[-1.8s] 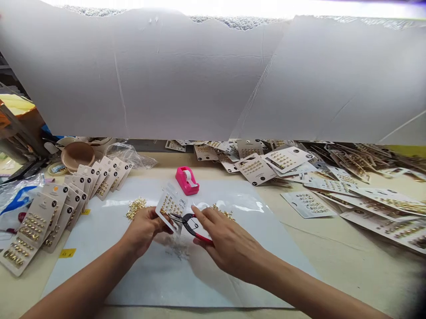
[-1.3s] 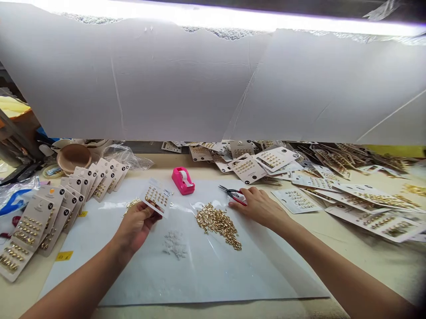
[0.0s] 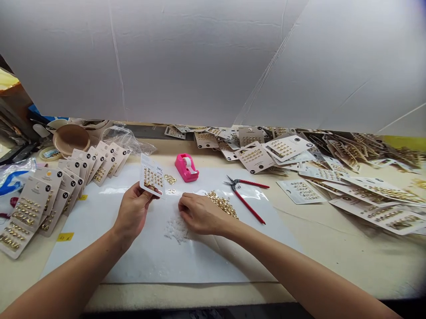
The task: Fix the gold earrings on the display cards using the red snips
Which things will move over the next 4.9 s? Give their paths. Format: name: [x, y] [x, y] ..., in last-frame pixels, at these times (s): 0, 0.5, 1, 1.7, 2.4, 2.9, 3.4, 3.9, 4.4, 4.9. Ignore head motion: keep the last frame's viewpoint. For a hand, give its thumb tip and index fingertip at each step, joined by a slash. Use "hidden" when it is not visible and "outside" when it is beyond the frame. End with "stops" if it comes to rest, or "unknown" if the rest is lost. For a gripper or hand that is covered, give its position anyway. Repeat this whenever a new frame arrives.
white earring display card: [152, 177] [153, 177] [154, 178] [154, 179] [154, 179] [154, 179] [156, 178] [170, 193] [175, 201] [174, 202]
left hand: [158, 189]/[157, 188] [158, 188]/[158, 186] [159, 189]/[158, 187] [159, 188]/[158, 188] [159, 190]/[158, 189] [160, 188]/[159, 189] [164, 189]/[162, 192] [177, 206]/[180, 200] [180, 215]/[182, 210] [181, 214]/[181, 212]
right hand: [184, 212]/[183, 214] [189, 210]/[186, 215] [184, 209]/[187, 214] [185, 205]/[178, 209] [182, 207]/[177, 210] [181, 208]/[174, 210] [183, 208]/[176, 209] [185, 200]/[183, 201] [180, 204]/[179, 207] [180, 204]/[179, 208]

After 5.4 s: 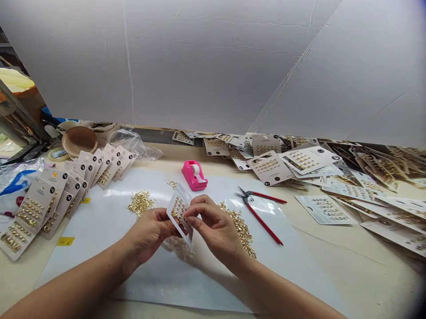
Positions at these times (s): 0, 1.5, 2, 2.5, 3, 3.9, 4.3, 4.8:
white earring display card: [180, 213] [173, 195] [173, 192] [170, 186] [137, 168] [158, 179] [160, 180] [163, 181]
left hand: [188, 225]/[186, 226] [169, 212]/[170, 217] [165, 213]/[168, 221] [168, 199]/[164, 189] [144, 182]/[138, 174] [163, 197]/[158, 183] [165, 198]/[160, 185] [166, 200]/[163, 187]
right hand: [188, 216]/[186, 218] [192, 216]/[186, 216] [183, 217]/[183, 215] [192, 205]/[188, 196] [163, 209]/[158, 213] [174, 200]/[172, 201] [173, 200]/[170, 204] [173, 200]/[170, 206]

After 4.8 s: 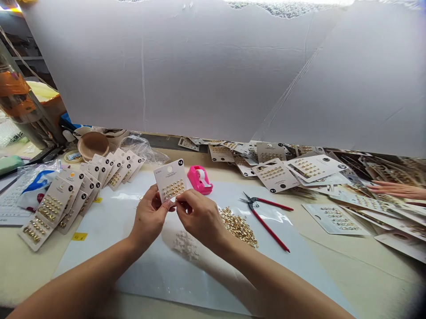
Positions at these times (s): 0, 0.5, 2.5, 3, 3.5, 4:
white earring display card: [172, 183] [179, 187] [165, 207] [166, 210] stops
red-handled snips: [261, 211] [261, 211] [262, 210] [244, 219] stops
left hand: [175, 200]/[172, 188] [177, 202]/[174, 188] [183, 206]/[188, 196] [179, 203]/[185, 198] unknown
right hand: [181, 201]/[178, 206] [205, 189]/[206, 191] [256, 215]/[259, 199] [252, 228]/[248, 218] [244, 225]/[251, 221] [247, 223]/[252, 220]

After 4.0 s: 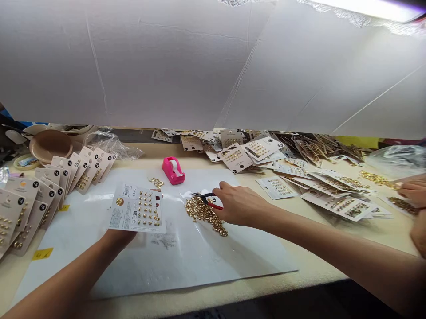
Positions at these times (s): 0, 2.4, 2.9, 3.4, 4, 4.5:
white earring display card: [138, 208] [145, 213] [144, 216] [145, 218] [136, 208] [130, 201]
red-handled snips: [210, 200] [190, 224] [187, 224] [184, 226] [219, 181] [218, 189]
left hand: [152, 205]/[157, 195] [144, 208]/[147, 211] [133, 204]/[145, 209] [144, 209]/[152, 213] unknown
right hand: [213, 205]/[218, 202] [203, 229]/[185, 213] [204, 229]/[181, 211] [204, 231]/[180, 214] [215, 188]/[221, 177] [174, 208]/[169, 214]

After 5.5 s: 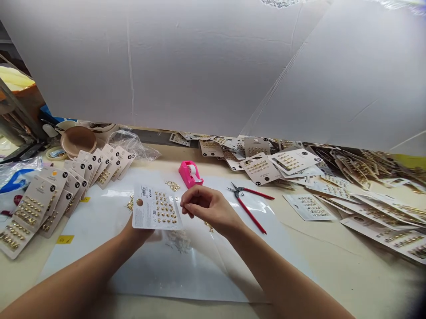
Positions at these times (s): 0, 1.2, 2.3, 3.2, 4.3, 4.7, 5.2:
white earring display card: [157, 208] [163, 215] [168, 213] [158, 174] [165, 177] [167, 180] [175, 184]
left hand: [156, 197]/[162, 201] [156, 203]/[167, 209] [174, 217]/[171, 215] [158, 189]/[153, 180] [166, 196]/[163, 184] [168, 198]/[165, 184] [167, 198]/[165, 180]
right hand: [186, 208]/[184, 206] [183, 211]/[179, 214] [179, 212]/[175, 215] [190, 190]/[185, 190] [176, 196]/[171, 200] [171, 200]/[165, 204] [175, 202]/[172, 200]

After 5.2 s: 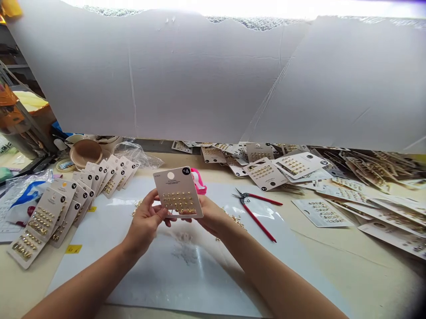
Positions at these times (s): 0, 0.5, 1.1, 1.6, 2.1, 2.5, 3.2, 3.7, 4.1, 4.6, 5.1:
white earring display card: [178, 192] [178, 220] [170, 230] [165, 229] [161, 218] [150, 212] [153, 215] stops
red-handled snips: [252, 206] [252, 206] [252, 206] [252, 206] [253, 206] [251, 202] [244, 223] [243, 221] [243, 223] [236, 219] [234, 220]
left hand: [170, 206]/[168, 189] [176, 209]/[170, 201] [182, 230]/[181, 212] [175, 208]/[176, 211] [152, 208]/[172, 204] [142, 204]/[161, 192] [146, 202]/[164, 195] [143, 205]/[165, 196] [144, 210]/[163, 196] stops
right hand: [178, 210]/[175, 208] [175, 213]/[177, 216] [178, 212]/[177, 214] [182, 214]/[176, 214] [242, 206]/[246, 196] [251, 210]/[254, 199] [247, 231]/[245, 219] [246, 229]/[246, 218] [253, 232]/[246, 220] [247, 228]/[241, 217] [240, 229]/[241, 218]

